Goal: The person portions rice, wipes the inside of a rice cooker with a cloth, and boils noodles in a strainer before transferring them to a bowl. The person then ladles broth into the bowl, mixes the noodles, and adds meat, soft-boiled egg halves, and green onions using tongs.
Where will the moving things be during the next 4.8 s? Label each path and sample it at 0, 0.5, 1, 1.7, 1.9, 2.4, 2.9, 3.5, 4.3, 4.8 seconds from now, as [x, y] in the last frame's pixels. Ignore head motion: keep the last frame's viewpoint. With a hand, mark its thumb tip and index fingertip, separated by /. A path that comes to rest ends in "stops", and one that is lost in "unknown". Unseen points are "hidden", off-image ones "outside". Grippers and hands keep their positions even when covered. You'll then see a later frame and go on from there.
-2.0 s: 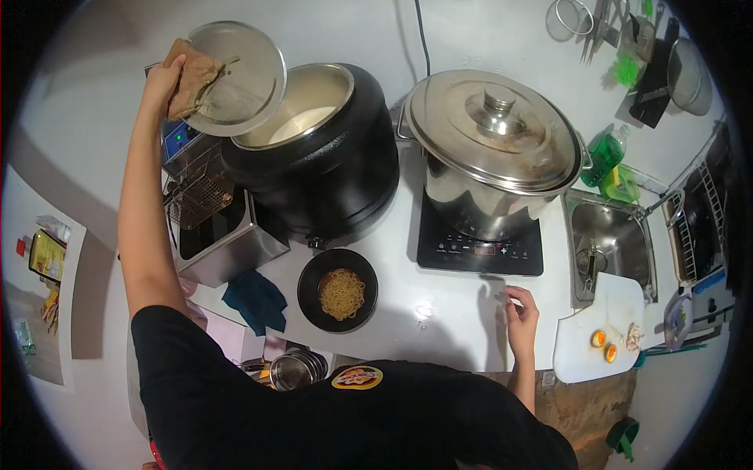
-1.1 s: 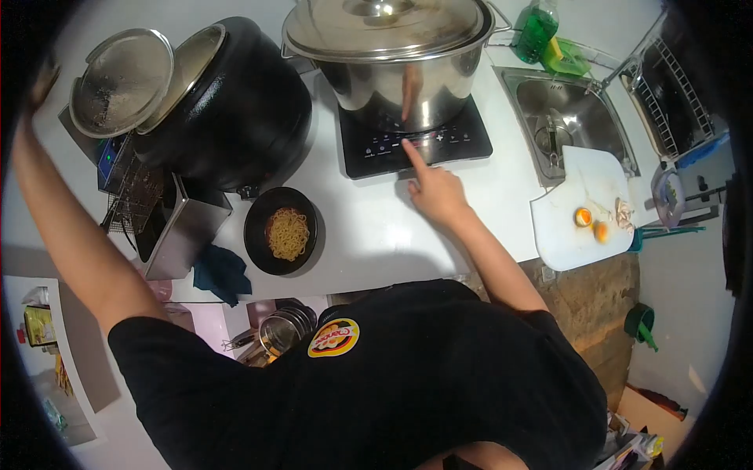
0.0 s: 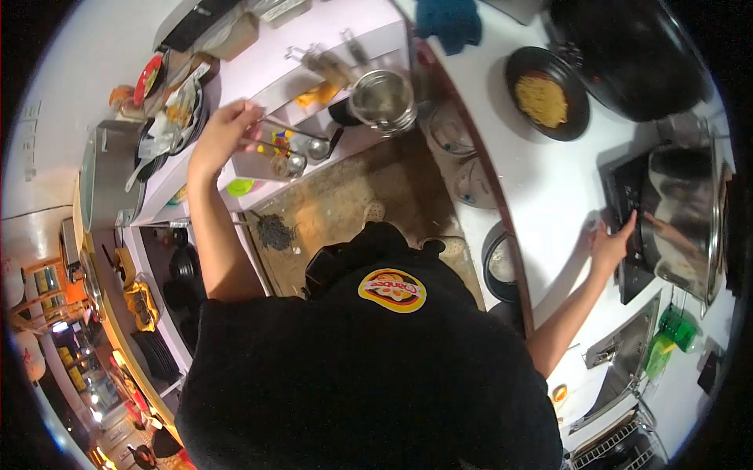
large steel ladle: [304, 142] [308, 125] [302, 125] outside hidden hidden hidden hidden hidden hidden
black ramen bowl: [547, 93] [547, 93] [547, 93] [547, 93] [547, 93] [547, 93] [564, 84] [626, 96] hidden hidden
yellow noodles: [541, 100] [541, 100] [541, 100] [541, 100] [541, 100] [541, 100] [559, 90] [618, 103] hidden hidden
left hand: [257, 111]/[261, 119] [302, 111]/[304, 112] [306, 120]/[312, 125] unknown
right hand: [606, 224]/[636, 214] [539, 192]/[582, 192] [516, 217]/[554, 215] [613, 236]/[646, 236] [621, 229]/[652, 225] [620, 220]/[653, 215] [582, 118]/[579, 103] [650, 135]/[640, 120] unknown

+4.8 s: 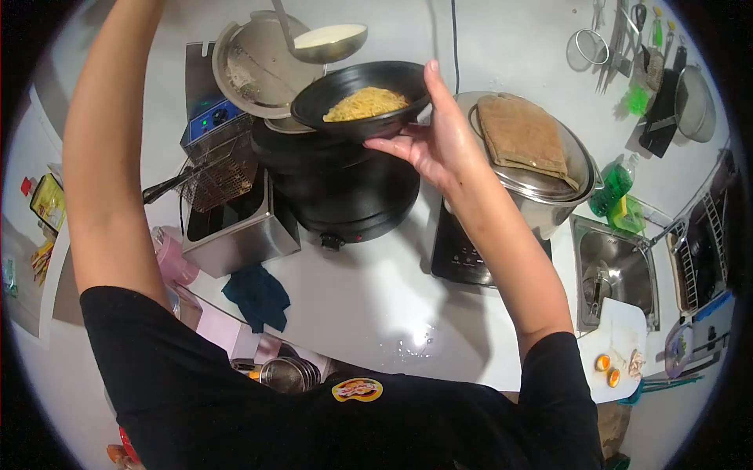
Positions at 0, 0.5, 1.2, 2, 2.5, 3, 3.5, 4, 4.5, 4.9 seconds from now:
large steel ladle: hidden hidden [314, 267] [197, 411] outside [285, 453] [273, 428] stops
black ramen bowl: hidden hidden [369, 259] [359, 309] [352, 308] [359, 304] stops
yellow noodles: hidden hidden [360, 259] [360, 290] [372, 283] [390, 271] [377, 290] [361, 314] stops
small metal tongs: hidden hidden hidden hidden hidden hidden hidden hidden [253, 390] [336, 301]

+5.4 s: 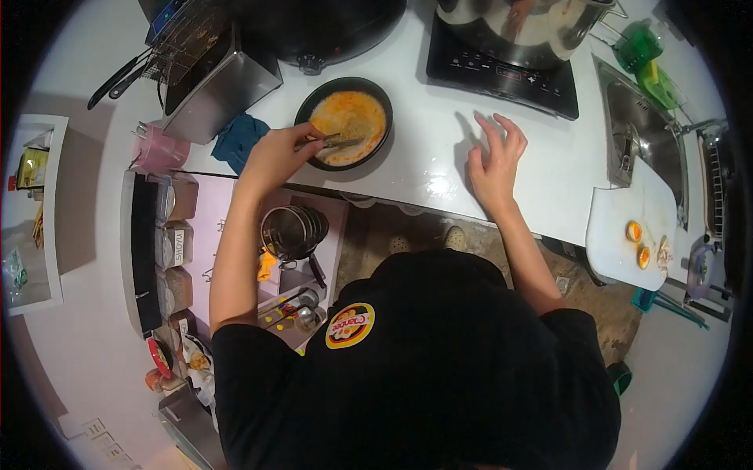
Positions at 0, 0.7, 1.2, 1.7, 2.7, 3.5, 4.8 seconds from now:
yellow noodles: [351, 127] [326, 109] [260, 65] [333, 106] [329, 136] [357, 126] [320, 104]
small metal tongs: [337, 141] [293, 109] [203, 56] [305, 101] [312, 143] [322, 134] [282, 94]
white cutting board: [633, 229] [633, 229] [633, 229] [633, 228] [582, 208] [502, 177] [492, 183]
pile of sliced meat: [664, 253] [664, 253] [664, 253] [664, 253] [627, 245] [572, 210] [570, 209]
soft-boiled egg half: [633, 231] [633, 231] [633, 231] [633, 231] [576, 214] [488, 182] [479, 179]
soft-boiled egg half: [644, 256] [644, 256] [644, 256] [644, 256] [592, 247] [515, 215] [511, 212]
left hand: [316, 142]/[317, 139] [283, 113]/[274, 115] [182, 72]/[175, 79] [298, 103]/[290, 100] [287, 149]/[295, 137] [312, 129]/[299, 132] [269, 94]/[247, 101]
right hand: [478, 150]/[477, 120] [452, 162]/[447, 139] [560, 207]/[570, 186] [590, 271]/[608, 245] [524, 255]/[527, 227] [420, 239]/[416, 213] [462, 213]/[456, 199]

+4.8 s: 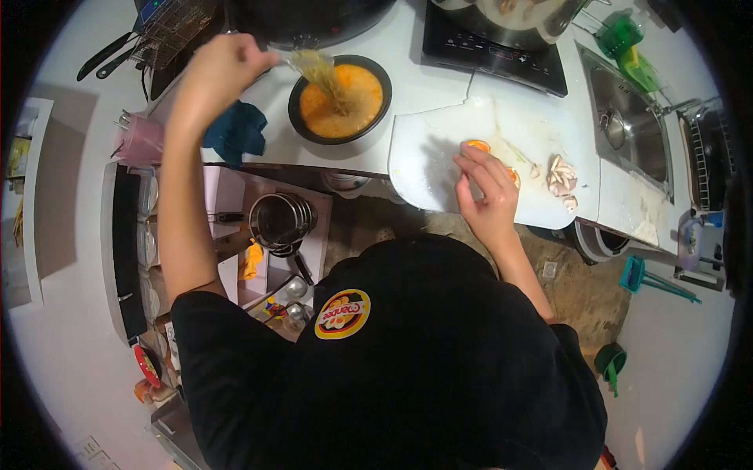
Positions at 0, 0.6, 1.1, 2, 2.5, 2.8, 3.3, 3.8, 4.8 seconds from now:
yellow noodles: [320, 75] [339, 100] [339, 100] [339, 100] [339, 100] [339, 100] [339, 100] hidden hidden
small metal tongs: [286, 60] [338, 63] [475, 109] [561, 162] [543, 144] [538, 140] [367, 77] [319, 89] [314, 108]
pile of sliced meat: [562, 179] [562, 179] [562, 179] [562, 176] [545, 157] [541, 151] [376, 83] [330, 97] [337, 96]
left hand: [273, 58]/[248, 67] [333, 45]/[313, 44] [454, 96]/[438, 103] [548, 149]/[532, 142] [528, 135]/[513, 130] [523, 132]/[508, 128] [339, 86]/[329, 95] [300, 89]/[279, 98] [308, 112]/[290, 116]
right hand: [467, 176]/[461, 161] [518, 198]/[515, 184] [588, 213]/[591, 206] [577, 213]/[580, 204] [554, 177]/[559, 175] [552, 170]/[557, 168] [395, 89]/[405, 84] [350, 94]/[356, 83] [422, 58]/[423, 50]

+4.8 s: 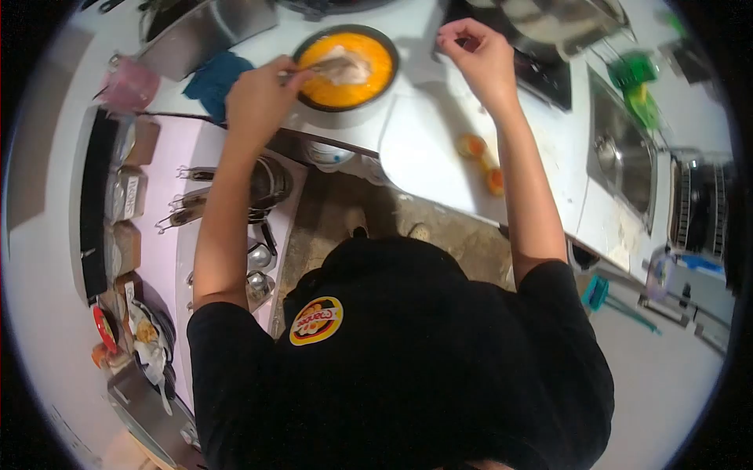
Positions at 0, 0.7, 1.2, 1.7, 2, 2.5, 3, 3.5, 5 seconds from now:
small metal tongs: [318, 70] [449, 146] [442, 139] [332, 99] [324, 95] [296, 91] [254, 135] [107, 272] hidden
soft-boiled egg half: [472, 147] [475, 145] [464, 138] [358, 91] [354, 90] [345, 88] stops
left hand: [311, 73]/[290, 74] [434, 148]/[416, 164] [419, 146]/[404, 157] [308, 109]/[305, 126] [302, 102]/[292, 121] [285, 124]/[272, 119] [261, 175]/[247, 162] [124, 301]/[126, 289] unknown
right hand: [443, 42]/[446, 35] [525, 154]/[519, 150] [489, 123]/[480, 121] [374, 66]/[374, 73] [365, 64]/[370, 68] [442, 120]/[436, 119] [380, 130]/[371, 129] [145, 199]/[144, 199] unknown

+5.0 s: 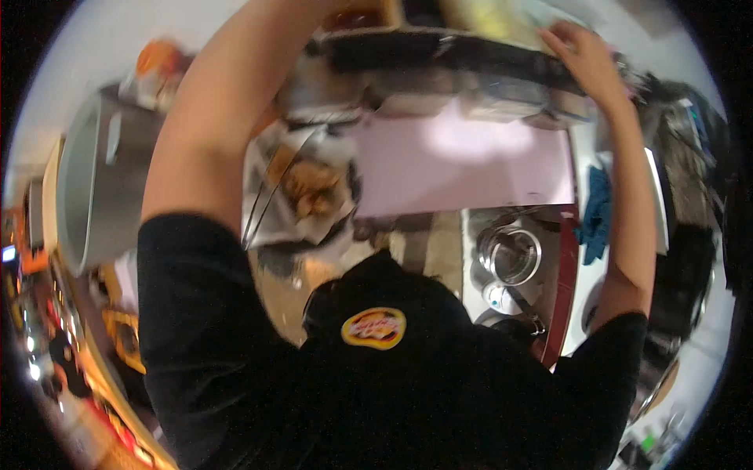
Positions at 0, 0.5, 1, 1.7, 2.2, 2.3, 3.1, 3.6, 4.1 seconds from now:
small metal tongs: hidden hidden [250, 179] [257, 182] [240, 179] [239, 172] [600, 387] [614, 417] [622, 353]
white rectangular tub of green onions: [494, 19] [494, 19] [586, 105] [474, 157] [463, 156] [458, 163] [575, 346] [580, 376] [570, 385]
pinch of sliced green onions: hidden hidden hidden hidden hidden hidden [591, 375] [608, 408] [615, 347]

